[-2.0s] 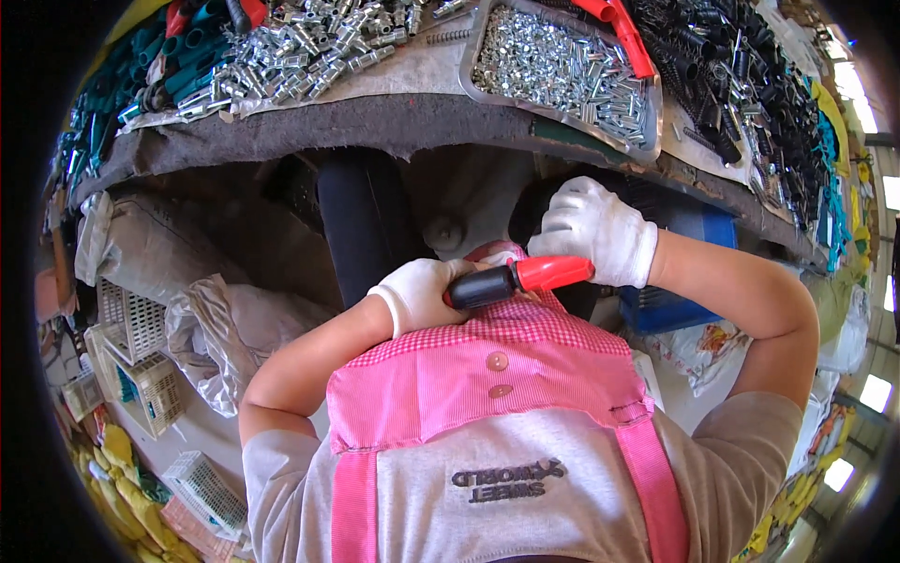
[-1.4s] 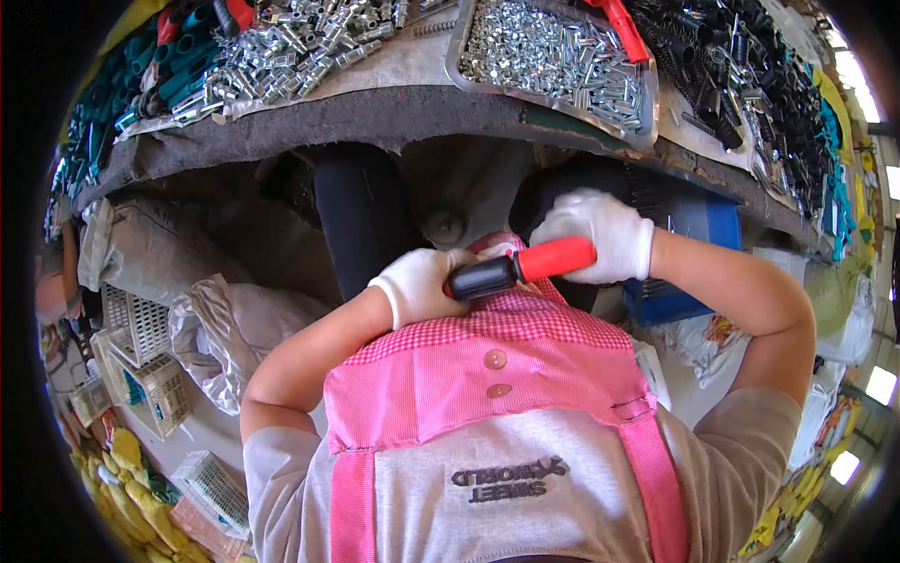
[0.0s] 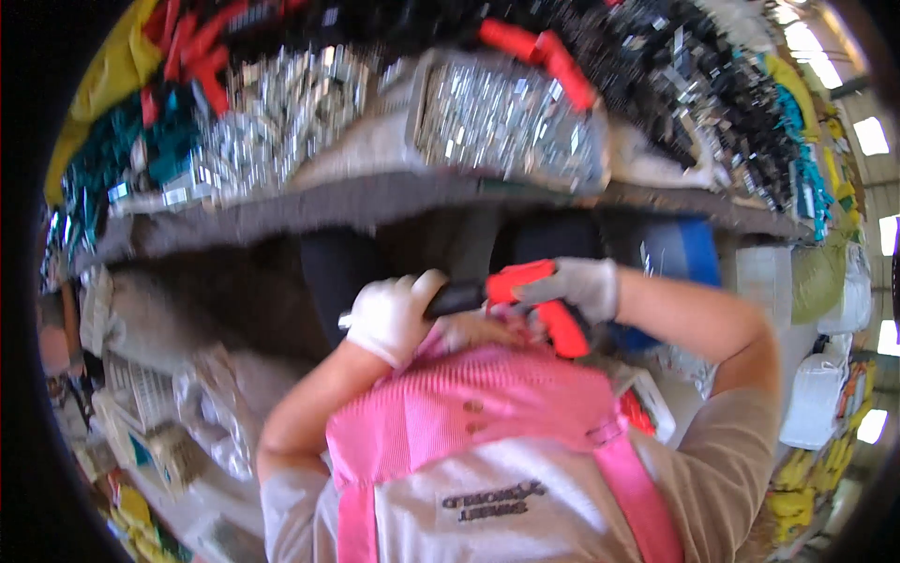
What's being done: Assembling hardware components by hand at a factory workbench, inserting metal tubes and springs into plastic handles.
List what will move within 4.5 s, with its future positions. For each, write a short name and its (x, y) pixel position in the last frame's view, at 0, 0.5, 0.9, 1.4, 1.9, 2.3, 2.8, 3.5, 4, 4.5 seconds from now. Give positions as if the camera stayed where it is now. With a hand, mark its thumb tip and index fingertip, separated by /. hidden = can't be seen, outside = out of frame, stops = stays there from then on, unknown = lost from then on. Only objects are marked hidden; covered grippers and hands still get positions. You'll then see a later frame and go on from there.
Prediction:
red and black spray gun: (485, 293) (462, 267) (473, 285) (469, 291) (455, 233) (432, 284) (460, 285) (476, 300) (483, 260) (466, 291)
silver metal nozzle insert: hidden hidden hidden hidden hidden hidden hidden (708, 124) (587, 223) (531, 170)
left hand: (434, 316)/(434, 289) (436, 307)/(432, 277) (440, 311)/(436, 282) (409, 293)/(417, 270) (349, 163)/(380, 120) (409, 196)/(428, 175) (454, 211)/(470, 196) (492, 230)/(506, 218) (522, 261)/(529, 242) (495, 233)/(508, 226)
right hand: (520, 284)/(503, 294) (548, 209)/(499, 169) (569, 204)/(534, 156) (501, 318)/(482, 263) (500, 294)/(488, 222) (691, 121)/(693, 120) (670, 120)/(673, 117) (698, 130)/(697, 120) (586, 226)/(582, 205) (647, 123)/(661, 112)

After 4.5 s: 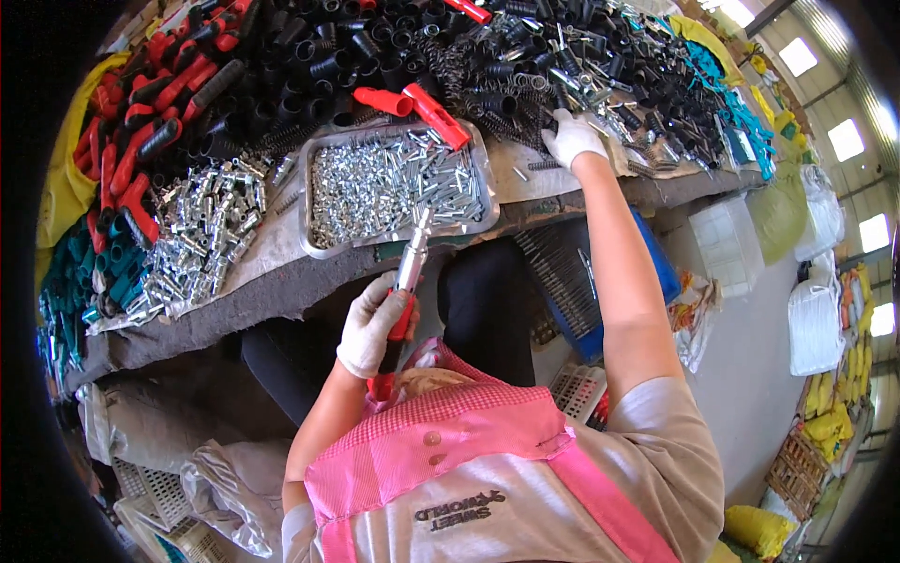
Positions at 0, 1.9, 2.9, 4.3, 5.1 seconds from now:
red and black spray gun: (391, 352) (350, 352) (367, 364) (368, 380) (428, 363)
silver metal nozzle insert: (423, 222) hidden (446, 310) hidden hidden
black ribbed nozzle sleeve: hidden (393, 299) (410, 340) (224, 350) (399, 346)
left hand: (401, 294)/(417, 281) (374, 353)/(379, 331) (395, 370)/(397, 349) (203, 325)/(214, 322) (415, 342)/(417, 346)
right hand: (547, 129)/(561, 113) (436, 309)/(382, 336) (436, 363)/(380, 299) (419, 409)/(389, 359) (432, 378)/(429, 358)

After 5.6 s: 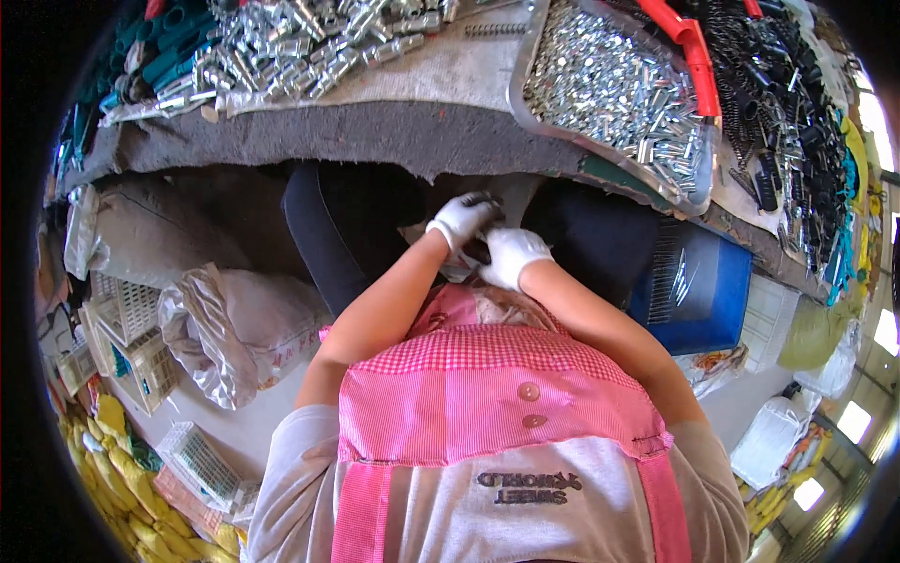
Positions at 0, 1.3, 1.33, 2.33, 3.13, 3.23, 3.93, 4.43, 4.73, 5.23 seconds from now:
left hand: (494, 209)/(497, 202) (473, 217)/(466, 211) (473, 215)/(467, 208) (472, 207)/(467, 198) (462, 199)/(457, 198) (467, 201)/(461, 198) (472, 207)/(469, 199) stops
right hand: (487, 266)/(495, 251) (483, 262)/(488, 252) (482, 260)/(488, 250) (485, 257)/(490, 240) (482, 236)/(486, 235) (483, 242)/(487, 240) (481, 253)/(484, 248) (477, 255)/(484, 247) stops

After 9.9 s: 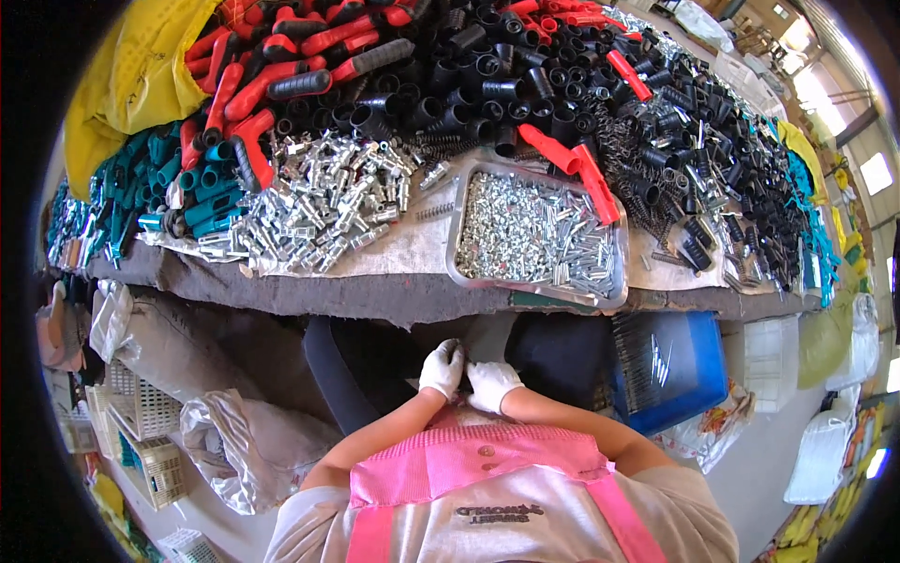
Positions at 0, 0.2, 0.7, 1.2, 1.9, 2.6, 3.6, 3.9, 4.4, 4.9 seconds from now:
right hand: (469, 389)/(472, 377) (472, 384)/(477, 368) (463, 383)/(466, 373) (459, 389)/(467, 383) (463, 382)/(467, 379) (468, 383)/(471, 380) (447, 397)/(455, 390) (463, 402)/(469, 392) (465, 388)/(466, 377) (460, 381)/(463, 374)

